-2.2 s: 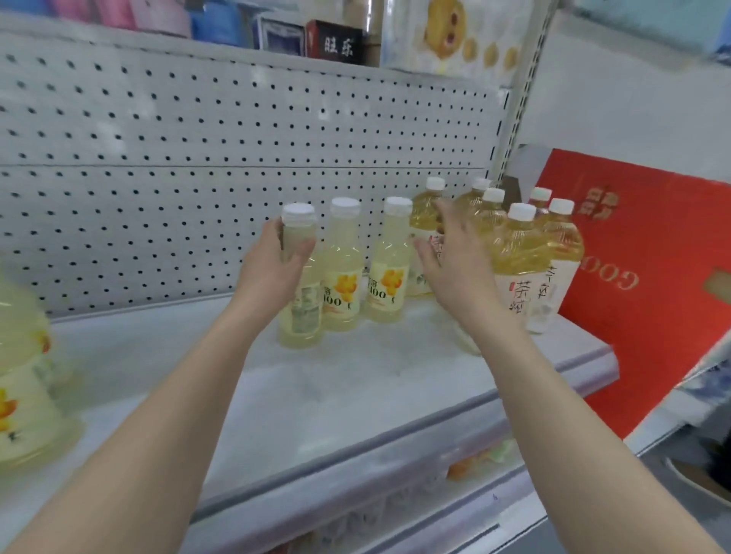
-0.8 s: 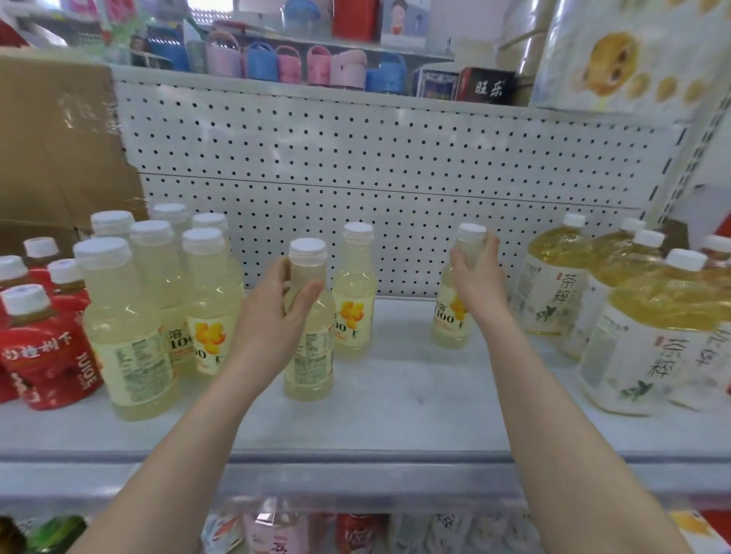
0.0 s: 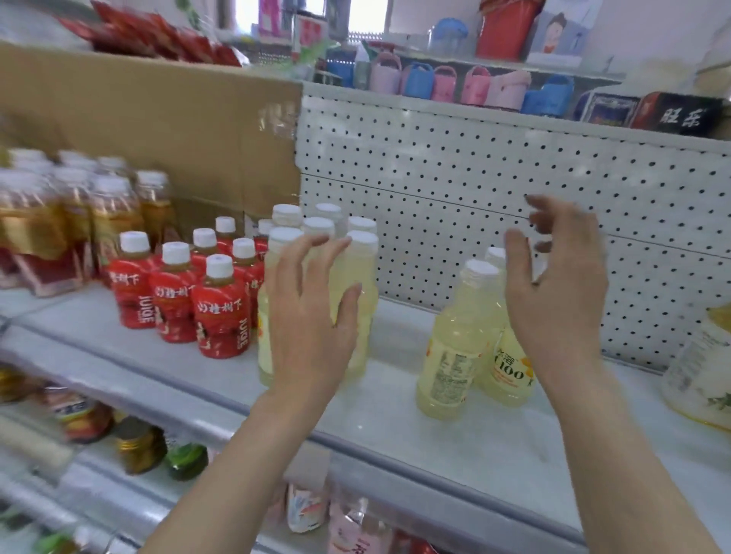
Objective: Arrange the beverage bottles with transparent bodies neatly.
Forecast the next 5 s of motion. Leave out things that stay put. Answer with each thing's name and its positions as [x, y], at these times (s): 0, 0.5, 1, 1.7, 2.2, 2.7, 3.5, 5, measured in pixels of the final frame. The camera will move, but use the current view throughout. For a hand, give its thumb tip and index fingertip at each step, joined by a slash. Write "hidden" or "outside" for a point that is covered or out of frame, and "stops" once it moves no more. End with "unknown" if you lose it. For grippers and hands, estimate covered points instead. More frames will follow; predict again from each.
pale yellow C100 drink bottle: [278, 308] [306, 317] [427, 359] [475, 377] [488, 380] [492, 385] stops
pale yellow C100 drink bottle: [356, 306] [368, 327] [497, 379] [544, 393] [555, 396] [561, 396] [560, 397] [560, 406]
pale yellow C100 drink bottle: [319, 246] [319, 246] [319, 246] [319, 246] [319, 246] [319, 246] [319, 246] [426, 371]
pale yellow C100 drink bottle: [364, 240] [364, 240] [364, 240] [364, 240] [364, 240] [364, 240] [364, 240] [389, 332]
left hand: [349, 282]/[334, 238] [313, 269]/[309, 237] [445, 314]/[449, 281] [509, 332]/[497, 293] [539, 341]/[517, 288] [530, 333]/[543, 290] [517, 335]/[508, 271] [405, 282]/[413, 246]
right hand: [518, 231]/[534, 202] [358, 269]/[373, 246] [486, 320]/[522, 290] [563, 337]/[584, 304] [586, 346]/[587, 306] [592, 341]/[589, 301] [570, 336]/[591, 310] [444, 275]/[449, 236]

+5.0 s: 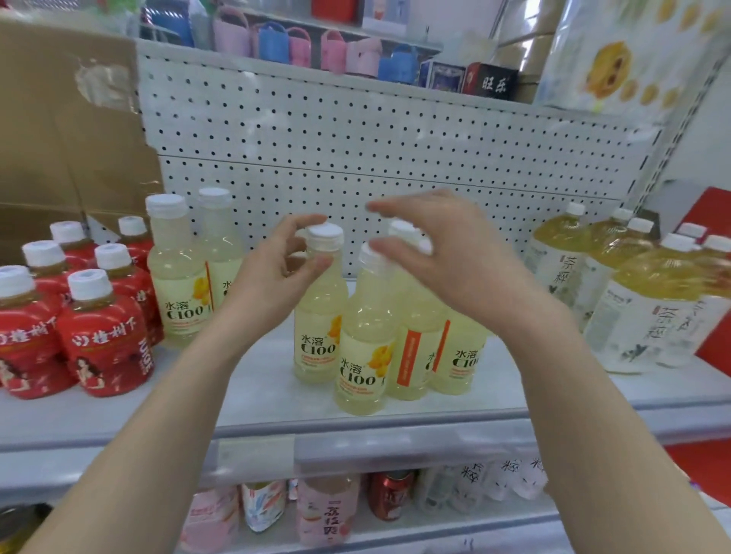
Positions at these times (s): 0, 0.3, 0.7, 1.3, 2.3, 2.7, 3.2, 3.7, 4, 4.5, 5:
pale yellow C100 drink bottle: [441, 251] [441, 251] [444, 255] [457, 258] stops
pale yellow C100 drink bottle: [460, 337] [460, 337] [460, 337] [460, 337] [460, 337] [460, 337] [460, 337] [460, 337] [460, 337] [475, 316] [470, 337]
pale yellow C100 drink bottle: [367, 331] [369, 330] [369, 330] [369, 330] [369, 330] [369, 330] [369, 330] [369, 330] [369, 330] [369, 330] [363, 317]
pale yellow C100 drink bottle: [321, 306] [340, 301] [355, 271] [359, 262] [361, 256] stops
pale yellow C100 drink bottle: [179, 274] [179, 274] [179, 274] [179, 274] [179, 274] [179, 274] [183, 268] [336, 265] [353, 233] [361, 223] [361, 223]
pale yellow C100 drink bottle: [223, 257] [223, 257] [223, 257] [223, 257] [450, 225] stops
left hand: [329, 255]/[328, 218] [352, 252]/[354, 221] [363, 253]/[372, 216] [351, 252]/[361, 218] [406, 224]/[413, 208] [425, 221]/[424, 212] [190, 219]/[175, 196] [351, 231]/[351, 205] [356, 242]/[364, 200] [363, 302]/[335, 261] [381, 360]/[344, 287]
right hand: [373, 240]/[366, 203] [492, 196]/[480, 188] [443, 226]/[434, 204] [458, 216]/[440, 215] [447, 217]/[437, 210] [449, 216]/[440, 210] [448, 186]/[426, 194] [446, 206]/[430, 200] [477, 208]/[463, 199] [468, 294]/[489, 270] [467, 289]/[509, 257]

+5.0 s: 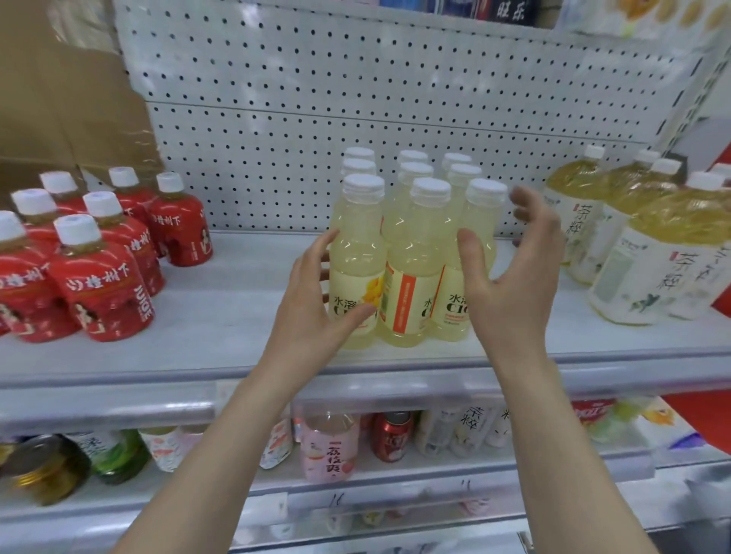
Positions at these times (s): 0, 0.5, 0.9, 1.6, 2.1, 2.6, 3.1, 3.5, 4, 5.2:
pale yellow C100 drink bottle: [405, 203] [405, 203] [407, 196] [402, 189] [416, 189] [416, 189] hidden hidden hidden hidden
pale yellow C100 drink bottle: [457, 203] [457, 200] [457, 197] [450, 196] [452, 228] stops
pale yellow C100 drink bottle: [349, 200] [349, 200] [350, 196] [349, 191] [350, 218] stops
pale yellow C100 drink bottle: [355, 166] [355, 166] [355, 164] [356, 160] [349, 190] stops
pale yellow C100 drink bottle: [450, 174] [451, 173] [452, 173] [447, 167] [451, 211] stops
large tea bottle with white label: [708, 268] [708, 268] [708, 268] [708, 268] [708, 268] [727, 244] outside [719, 265] stops
large tea bottle with white label: [623, 219] [623, 219] [623, 219] [623, 219] [623, 219] [623, 219] [623, 219] [652, 192] [631, 208] [638, 200]
large tea bottle with white label: hidden hidden [718, 185] [718, 185] [718, 185] [718, 185] [718, 185] [708, 201] [709, 200] [687, 205]
left hand: [376, 306]/[336, 232] [370, 317]/[336, 245] [394, 320]/[344, 239] [394, 287]/[335, 226] [600, 216]/[606, 183] [730, 213]/[685, 182] outside/[704, 186] [678, 183]/[660, 175] [679, 178]/[646, 170] [648, 159]/[593, 168]
right hand: [464, 229]/[512, 194] [391, 198]/[422, 167] [406, 283]/[477, 217] [444, 273]/[473, 217] [707, 142]/[706, 119] [721, 173]/[728, 170] outside [717, 165]/[699, 181] [716, 167]/[694, 189] outside/[694, 159]

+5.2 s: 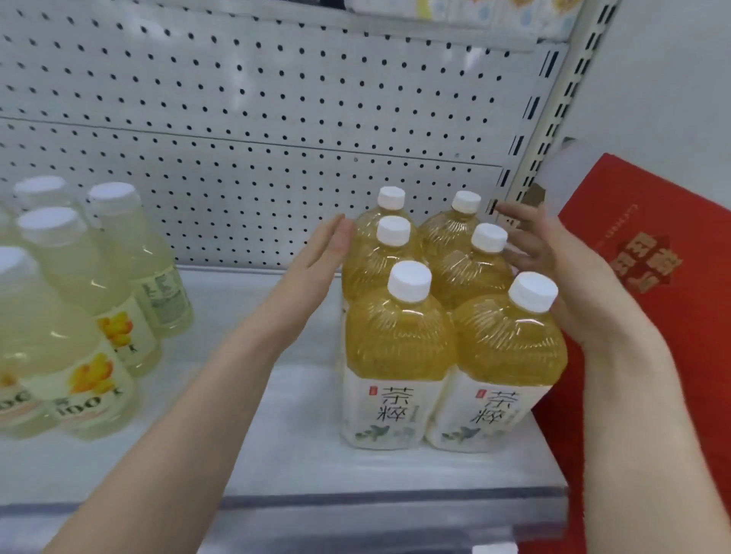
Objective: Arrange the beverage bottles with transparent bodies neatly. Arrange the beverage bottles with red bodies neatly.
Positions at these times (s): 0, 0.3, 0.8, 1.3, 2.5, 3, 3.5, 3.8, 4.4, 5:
large tea bottle with white label: [395, 360] [400, 349] [384, 328] [382, 318] hidden hidden hidden hidden hidden hidden
large tea bottle with white label: [500, 366] [499, 357] [476, 337] [471, 328] hidden hidden hidden hidden hidden hidden
large tea bottle with white label: [383, 268] [378, 269] [372, 255] [367, 249] hidden hidden hidden hidden hidden hidden
large tea bottle with white label: [474, 274] [473, 283] [458, 272] [454, 265] hidden hidden hidden hidden hidden hidden
large tea bottle with white label: [380, 228] [375, 228] [371, 216] [368, 213] hidden hidden hidden hidden hidden hidden
large tea bottle with white label: [453, 234] [452, 234] [445, 228] [441, 225] hidden hidden hidden hidden hidden hidden
left hand: [354, 219]/[353, 211] [418, 417]/[349, 279] [401, 404]/[346, 271] [390, 389]/[342, 269] outside outside outside outside outside outside
right hand: [526, 198]/[490, 206] [560, 321]/[519, 300] [519, 315]/[508, 289] [513, 307]/[501, 288] outside outside outside outside outside outside

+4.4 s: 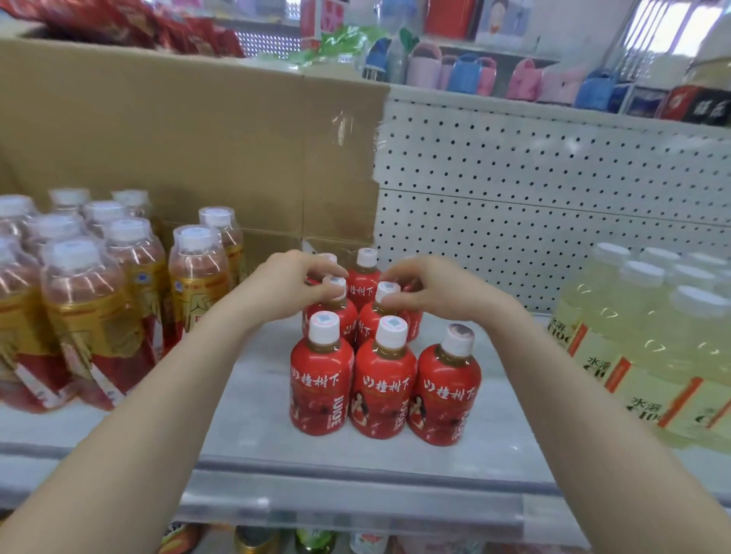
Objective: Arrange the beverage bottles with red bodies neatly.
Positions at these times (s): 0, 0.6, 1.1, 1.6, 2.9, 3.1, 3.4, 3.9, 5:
small red juice bottle: [445, 386] [445, 386] [445, 386] [445, 386] [463, 387] [468, 385] [473, 381] [481, 380] [477, 387]
small red juice bottle: [383, 379] [383, 379] [383, 379] [383, 379] [401, 387] [409, 390] [412, 392] [426, 393] [454, 410]
small red juice bottle: [320, 375] [320, 375] [320, 375] [320, 375] [338, 388] [348, 394] [350, 397] [368, 389] [393, 405]
small red juice bottle: [383, 314] [445, 329] [450, 328] [450, 328] [453, 327] [454, 326] [457, 326] [468, 327] hidden
small red juice bottle: [332, 314] [394, 320] [395, 321] [395, 321] [397, 321] [399, 320] [407, 322] [416, 321] [415, 319]
small red juice bottle: [410, 292] [410, 292] [407, 288] [436, 300] [454, 291] stops
small red juice bottle: [364, 283] [364, 283] [364, 283] [366, 283] [405, 292] stops
small red juice bottle: [328, 285] [328, 285] [337, 310] [343, 321] [348, 311] [351, 311] [357, 313] [366, 313] [363, 316]
left hand: [343, 286]/[348, 271] [401, 301]/[418, 290] [344, 289]/[358, 271] [371, 258]/[377, 241] [388, 391]/[364, 309] [395, 392]/[370, 309] [399, 389]/[374, 313] [412, 417]/[348, 299] [382, 341]/[385, 309]
right hand: [380, 301]/[379, 292] [447, 306]/[439, 301] [409, 271]/[404, 255] [444, 278]/[436, 274] [450, 336]/[452, 334] [453, 334]/[458, 337] [459, 332]/[465, 342] [462, 322]/[477, 291] [430, 352]/[424, 325]

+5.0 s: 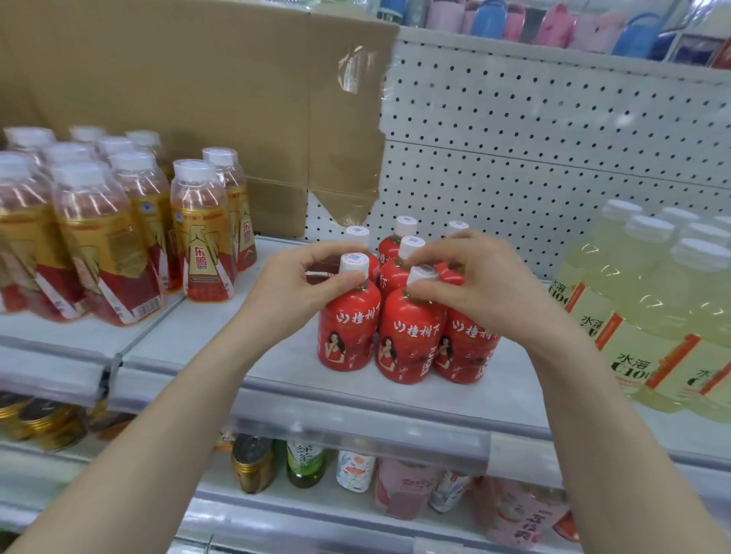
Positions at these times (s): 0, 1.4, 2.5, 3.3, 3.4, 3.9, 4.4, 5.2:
small red juice bottle: [411, 328] outside outside outside outside hidden hidden hidden
small red juice bottle: [348, 314] outside outside outside outside hidden hidden hidden
gold and red energy drink bottle: [203, 233] [186, 267] [210, 274] stops
gold and red energy drink bottle: [108, 246] [108, 250] [142, 266] stops
gold and red energy drink bottle: [32, 240] [32, 240] [38, 245] [65, 252] stops
gold and red energy drink bottle: hidden outside outside outside [3, 243] [15, 248] stops
gold and red energy drink bottle: [233, 208] [233, 208] [233, 208] [233, 208] [233, 208] [233, 208] [210, 197] [182, 176]
gold and red energy drink bottle: [152, 219] [152, 219] [152, 219] [152, 219] [152, 219] [152, 219] [139, 192] [146, 177]
left hand: [361, 275]/[367, 247] [71, 181]/[88, 154] outside outside outside [71, 144]/[104, 131] [97, 162]/[133, 140] [56, 117]/[86, 101]
right hand: [408, 289]/[405, 264] [101, 204]/[141, 184] outside/[10, 137] outside/[38, 159] outside/[33, 141] [196, 146]/[214, 127] [181, 174]/[190, 162] [152, 133]/[167, 121]

